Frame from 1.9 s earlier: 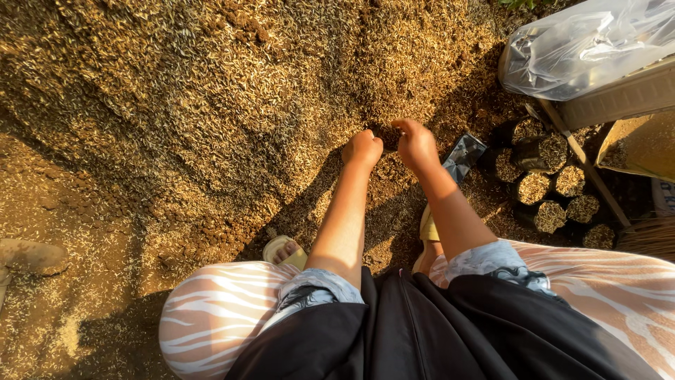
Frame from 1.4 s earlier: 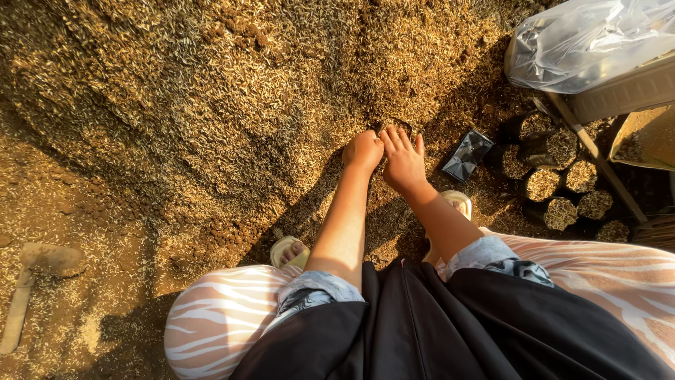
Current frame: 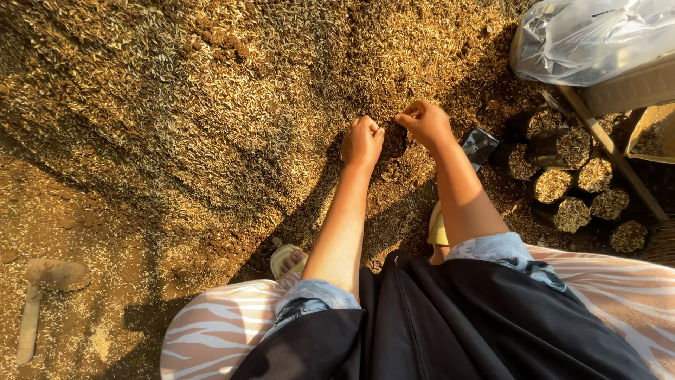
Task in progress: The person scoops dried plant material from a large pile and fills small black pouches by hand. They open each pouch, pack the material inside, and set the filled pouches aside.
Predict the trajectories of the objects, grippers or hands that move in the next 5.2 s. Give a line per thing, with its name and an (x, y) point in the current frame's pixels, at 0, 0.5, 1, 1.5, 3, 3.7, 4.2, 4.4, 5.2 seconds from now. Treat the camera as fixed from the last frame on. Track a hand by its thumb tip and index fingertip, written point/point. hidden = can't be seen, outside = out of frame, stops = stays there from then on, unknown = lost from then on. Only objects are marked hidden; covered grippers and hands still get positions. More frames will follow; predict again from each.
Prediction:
filled black plastic pouch: (392, 139) (392, 137) (392, 141) (391, 140) (392, 138) (381, 146) (460, 114) (591, 109) (603, 170)
left hand: (382, 132)/(376, 135) (380, 141)/(371, 146) (377, 142)/(375, 147) (376, 141)/(373, 146) (378, 141)/(375, 147) (373, 142)/(371, 146) (445, 109)/(434, 119) (475, 115)/(461, 122) (449, 124)/(445, 126)
right hand: (395, 120)/(405, 118) (398, 97)/(405, 85) (413, 132)/(400, 120) (394, 166)/(385, 136) (410, 123)/(404, 121) (374, 158)/(375, 119) (457, 135)/(462, 88) (578, 140)/(606, 88) (580, 164)/(635, 122)

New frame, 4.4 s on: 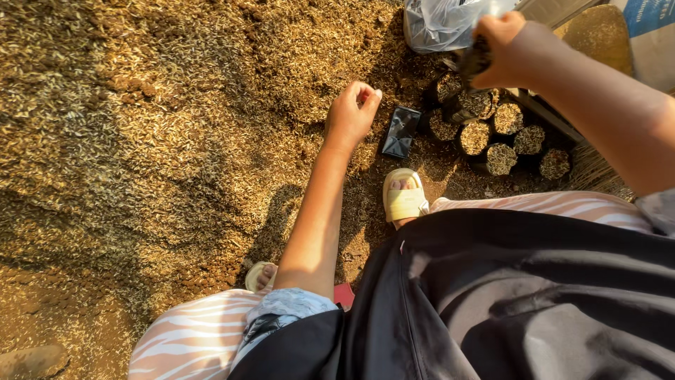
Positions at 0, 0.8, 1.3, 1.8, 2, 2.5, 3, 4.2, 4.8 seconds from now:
filled black plastic pouch: (476, 61) (512, 112) stops
empty black plastic pouch: hidden hidden hidden (300, 113) (255, 118) (229, 149) (226, 146) (312, 83) (265, 134)
flat stack of black plastic pouches: (401, 132) (401, 132) (400, 135) (301, 124) (252, 125) (215, 161) (212, 166) hidden (362, 145)
left hand: (381, 93)/(373, 102) (366, 107)/(364, 111) (336, 125)/(337, 127) (312, 123)/(313, 122) (266, 127)/(272, 127) (219, 153)/(238, 146) (219, 153)/(238, 159) (351, 124)/(356, 124) (251, 139)/(250, 144)
right hand: (477, 91)/(485, 40) (494, 112)/(524, 63) (401, 139)/(406, 100) (302, 114)/(287, 99) (243, 100)/(233, 84) (216, 146)/(219, 144) (221, 139)/(223, 140) (328, 64)/(331, 72) (264, 109)/(267, 116)

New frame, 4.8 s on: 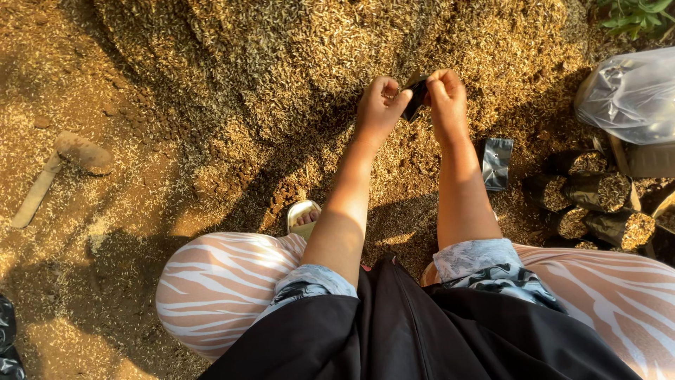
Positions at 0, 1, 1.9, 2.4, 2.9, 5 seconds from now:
empty black plastic pouch: (416, 98) (351, 79) (379, 89) (383, 94) (385, 93) (360, 52)
left hand: (404, 94)/(399, 97) (334, 78)/(334, 82) (362, 87)/(361, 87) (369, 84)/(369, 82) (369, 82)/(369, 84) (336, 52)/(335, 44)
right hand: (431, 77)/(429, 84) (369, 90)/(374, 84) (396, 99)/(398, 75) (395, 108)/(382, 98) (406, 95)/(406, 73) (388, 97)/(383, 92)

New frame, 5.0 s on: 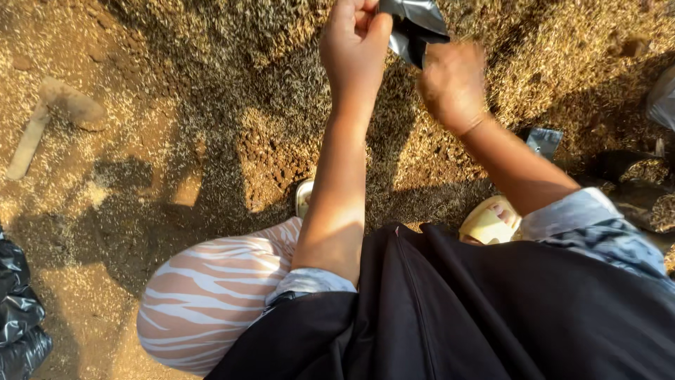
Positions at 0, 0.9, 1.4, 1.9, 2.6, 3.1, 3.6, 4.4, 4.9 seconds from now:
empty black plastic pouch: (413, 28) (394, 40) (409, 37) (420, 39) (410, 52) (416, 46) (433, 89) (415, 107) (412, 112)
left hand: (382, 24)/(382, 16) (368, 36)/(366, 34) (385, 33)/(384, 31) (395, 30)/(397, 25) (388, 45)/(387, 42) (391, 38)/(392, 35) (419, 75)/(425, 66) (398, 114)/(396, 114) (396, 121)/(390, 121)
right hand: (435, 74)/(429, 67) (421, 100)/(409, 97) unknown

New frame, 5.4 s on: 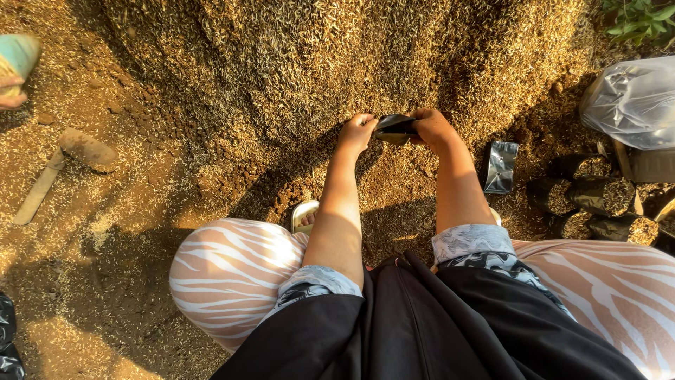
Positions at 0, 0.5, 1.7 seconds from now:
empty black plastic pouch: (394, 129) (390, 113) (393, 115)
right hand: (408, 122)/(403, 121) (406, 94)/(413, 100) (399, 97)/(389, 106)

